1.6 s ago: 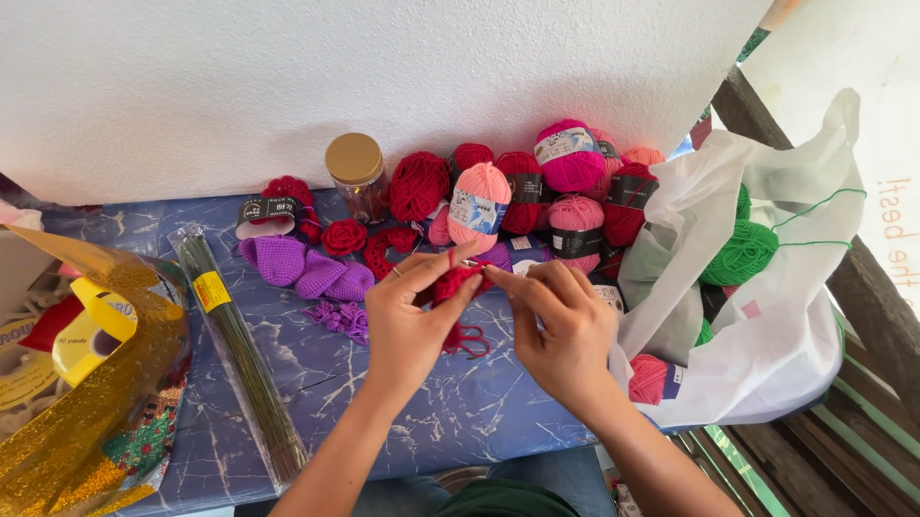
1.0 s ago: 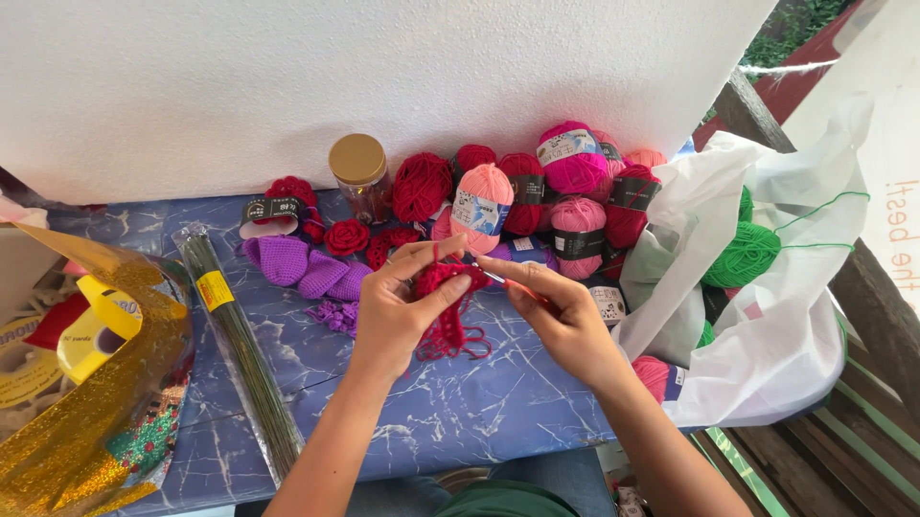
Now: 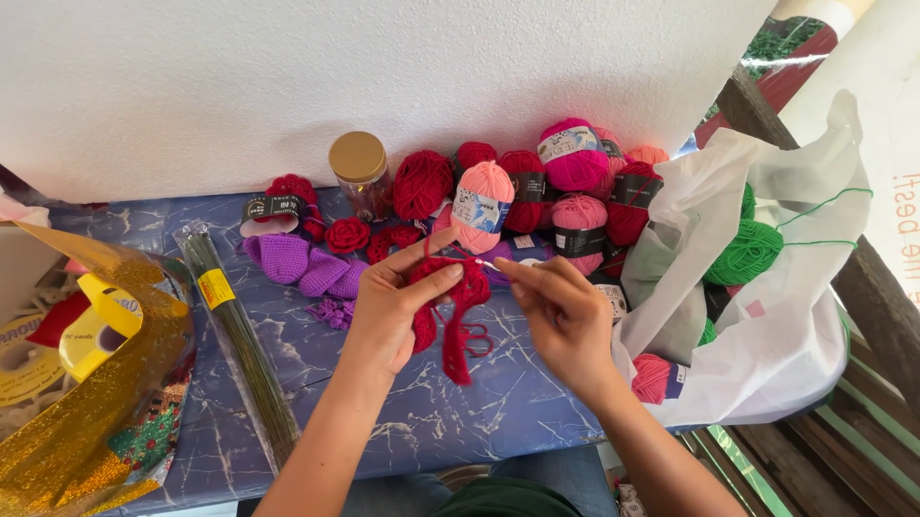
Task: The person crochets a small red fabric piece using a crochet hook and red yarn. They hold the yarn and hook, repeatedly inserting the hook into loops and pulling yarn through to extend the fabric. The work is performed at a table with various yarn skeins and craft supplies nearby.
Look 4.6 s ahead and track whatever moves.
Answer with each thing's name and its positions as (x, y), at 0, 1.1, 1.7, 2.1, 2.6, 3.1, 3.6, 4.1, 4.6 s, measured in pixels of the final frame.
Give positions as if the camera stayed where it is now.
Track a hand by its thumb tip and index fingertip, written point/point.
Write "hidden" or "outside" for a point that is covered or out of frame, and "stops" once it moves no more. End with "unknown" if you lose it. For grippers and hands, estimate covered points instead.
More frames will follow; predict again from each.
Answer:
red crocheted fabric piece: (460, 299) (473, 293) (463, 294) (439, 301) (450, 313) (446, 293) (451, 302) (468, 306) (467, 292)
red-handled crochet hook: (497, 269) (507, 269) (492, 280) (498, 289) (489, 283) (516, 285) (501, 267) (511, 271) (497, 278)
left hand: (467, 273)/(450, 229) (478, 281)/(474, 242) (481, 286)/(477, 245) (473, 281)/(462, 243) (479, 289)/(494, 271) (467, 286)/(458, 239) (471, 282)/(456, 237) (481, 294)/(477, 253) (495, 281)/(486, 239)
right hand: (516, 285)/(500, 264) (512, 280)/(500, 251) (495, 286)/(511, 263) (503, 297)/(475, 272) (497, 285)/(487, 265) (505, 288)/(490, 270) (519, 278)/(499, 255) (516, 283)/(501, 250) (507, 289)/(503, 273)

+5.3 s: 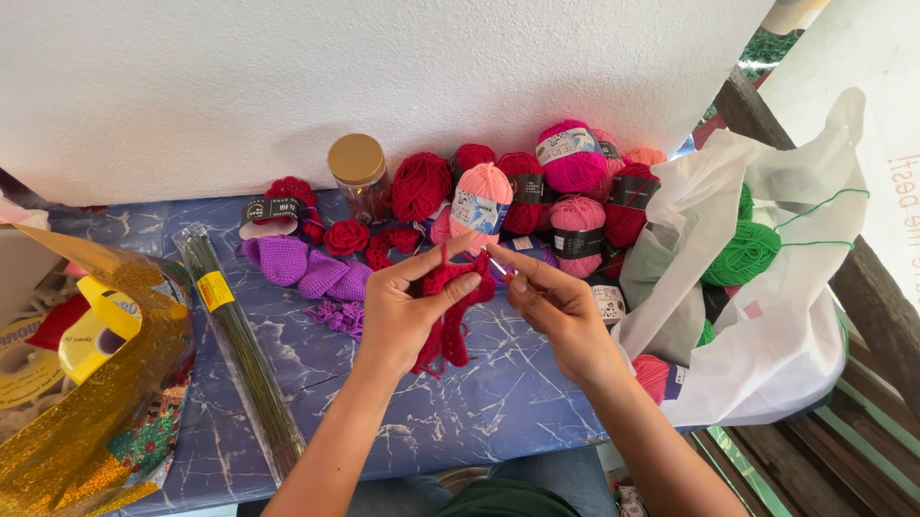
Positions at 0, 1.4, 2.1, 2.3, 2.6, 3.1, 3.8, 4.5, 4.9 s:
red crocheted fabric piece: (454, 309) (443, 307) (461, 314) (459, 306) (459, 294) (433, 308) (451, 289) (456, 296) (455, 297)
red-handled crochet hook: (509, 277) (512, 273) (512, 277) (494, 273) (491, 277) (502, 279) (525, 290) (532, 300) (532, 303)
left hand: (485, 285)/(468, 237) (468, 277)/(452, 232) (486, 297)/(472, 239) (478, 279)/(466, 242) (492, 290)/(479, 244) (454, 269)/(443, 232) (490, 300)/(474, 241) (498, 311)/(483, 259) (491, 307)/(477, 254)
right hand: (517, 282)/(496, 251) (521, 278)/(506, 260) (506, 283)/(495, 253) (518, 288)/(495, 270) (520, 286)/(493, 278) (510, 287)/(487, 262) (518, 288)/(494, 260) (528, 300)/(501, 274) (532, 304)/(503, 276)

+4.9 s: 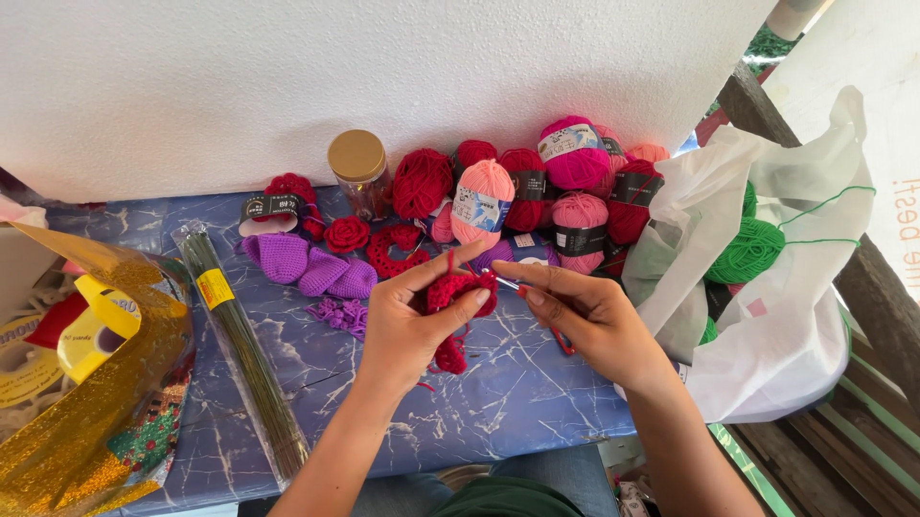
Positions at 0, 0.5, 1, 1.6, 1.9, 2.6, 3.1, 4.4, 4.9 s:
red crocheted fabric piece: (454, 292) (450, 295) (474, 318) (476, 322) (478, 317) (451, 298) (464, 309) (463, 296) (462, 311)
red-handled crochet hook: (530, 297) (534, 312) (525, 276) (525, 273) (525, 275) (508, 278) (504, 275) (520, 297) (528, 303)
left hand: (490, 302)/(476, 249) (488, 302)/(479, 237) (500, 300)/(454, 211) (496, 300)/(456, 215) (483, 294)/(464, 227) (493, 289)/(481, 229) (471, 279)/(436, 193) (491, 299)/(441, 188) (493, 300)/(496, 247)
right hand: (531, 298)/(502, 270) (546, 294)/(507, 267) (519, 291)/(509, 275) (513, 292)/(512, 289) (510, 295)/(513, 291) (533, 284)/(506, 280) (522, 285)/(495, 255) (528, 302)/(500, 279) (522, 301)/(496, 285)

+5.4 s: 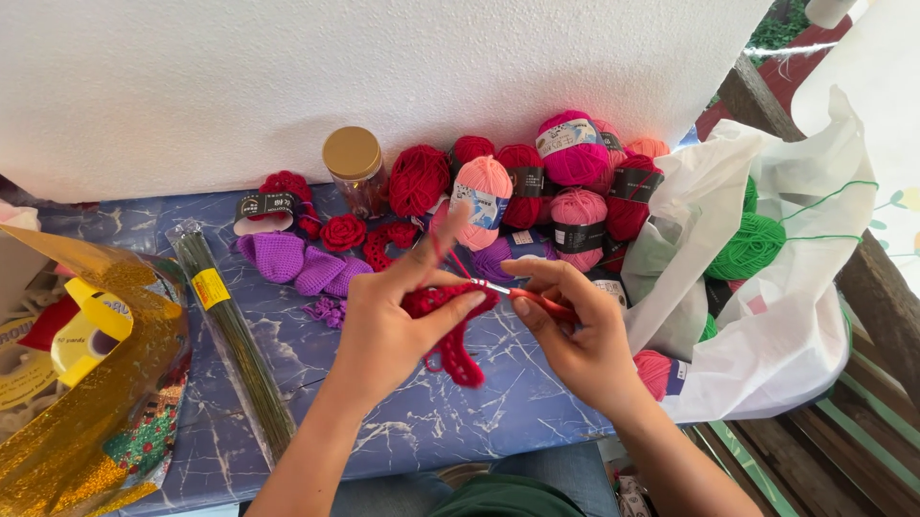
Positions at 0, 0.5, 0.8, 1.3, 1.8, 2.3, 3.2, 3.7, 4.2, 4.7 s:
red crocheted fabric piece: (451, 327) (479, 318) (472, 324) (475, 323) (448, 297) (453, 316) (455, 306) (460, 315) (458, 305) (445, 295)
red-handled crochet hook: (529, 297) (522, 292) (529, 301) (500, 296) (505, 273) (532, 284) (504, 290) (485, 280) (529, 280) (505, 287)
left hand: (479, 300)/(462, 210) (478, 301)/(454, 209) (468, 316)/(475, 298) (489, 307)/(469, 222) (474, 289)/(484, 236) (486, 287)/(474, 243) (477, 284)/(460, 232) (495, 291)/(500, 262) (466, 278)/(447, 239) (473, 291)/(473, 252)
right hand: (516, 300)/(508, 270) (525, 297)/(519, 270) (538, 302)/(517, 290) (512, 302)/(485, 280) (502, 281)/(486, 254) (540, 284)/(498, 280) (506, 292)/(476, 270) (496, 287)/(488, 267) (524, 276)/(491, 262) (508, 291)/(490, 258)

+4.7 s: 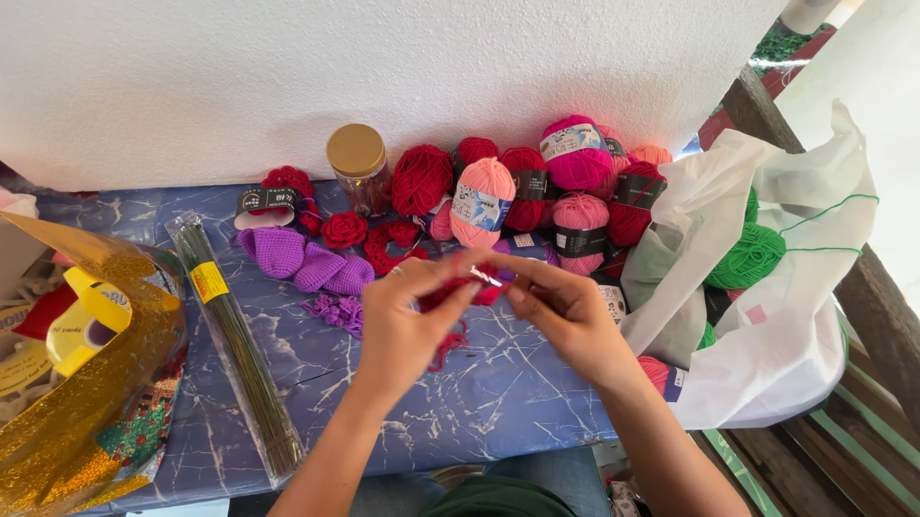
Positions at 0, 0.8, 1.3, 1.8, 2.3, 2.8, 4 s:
red crocheted fabric piece: (448, 294) (453, 305) (438, 287) (439, 297) (463, 308) (464, 298) (475, 297)
red-handled crochet hook: (509, 289) (505, 288) (499, 271) (491, 268) (509, 284) (499, 262) (507, 267)
left hand: (476, 291)/(478, 252) (480, 290)/(501, 262) (480, 280)/(469, 239) (452, 263)/(449, 234) (480, 284)/(479, 250) (456, 268)/(444, 235) (471, 286)/(473, 236)
right hand: (511, 293)/(494, 259) (503, 293)/(491, 258) (522, 280)/(495, 277) (516, 280)/(485, 266) (498, 285)/(477, 262) (525, 269)/(501, 257) (506, 273)/(492, 241)

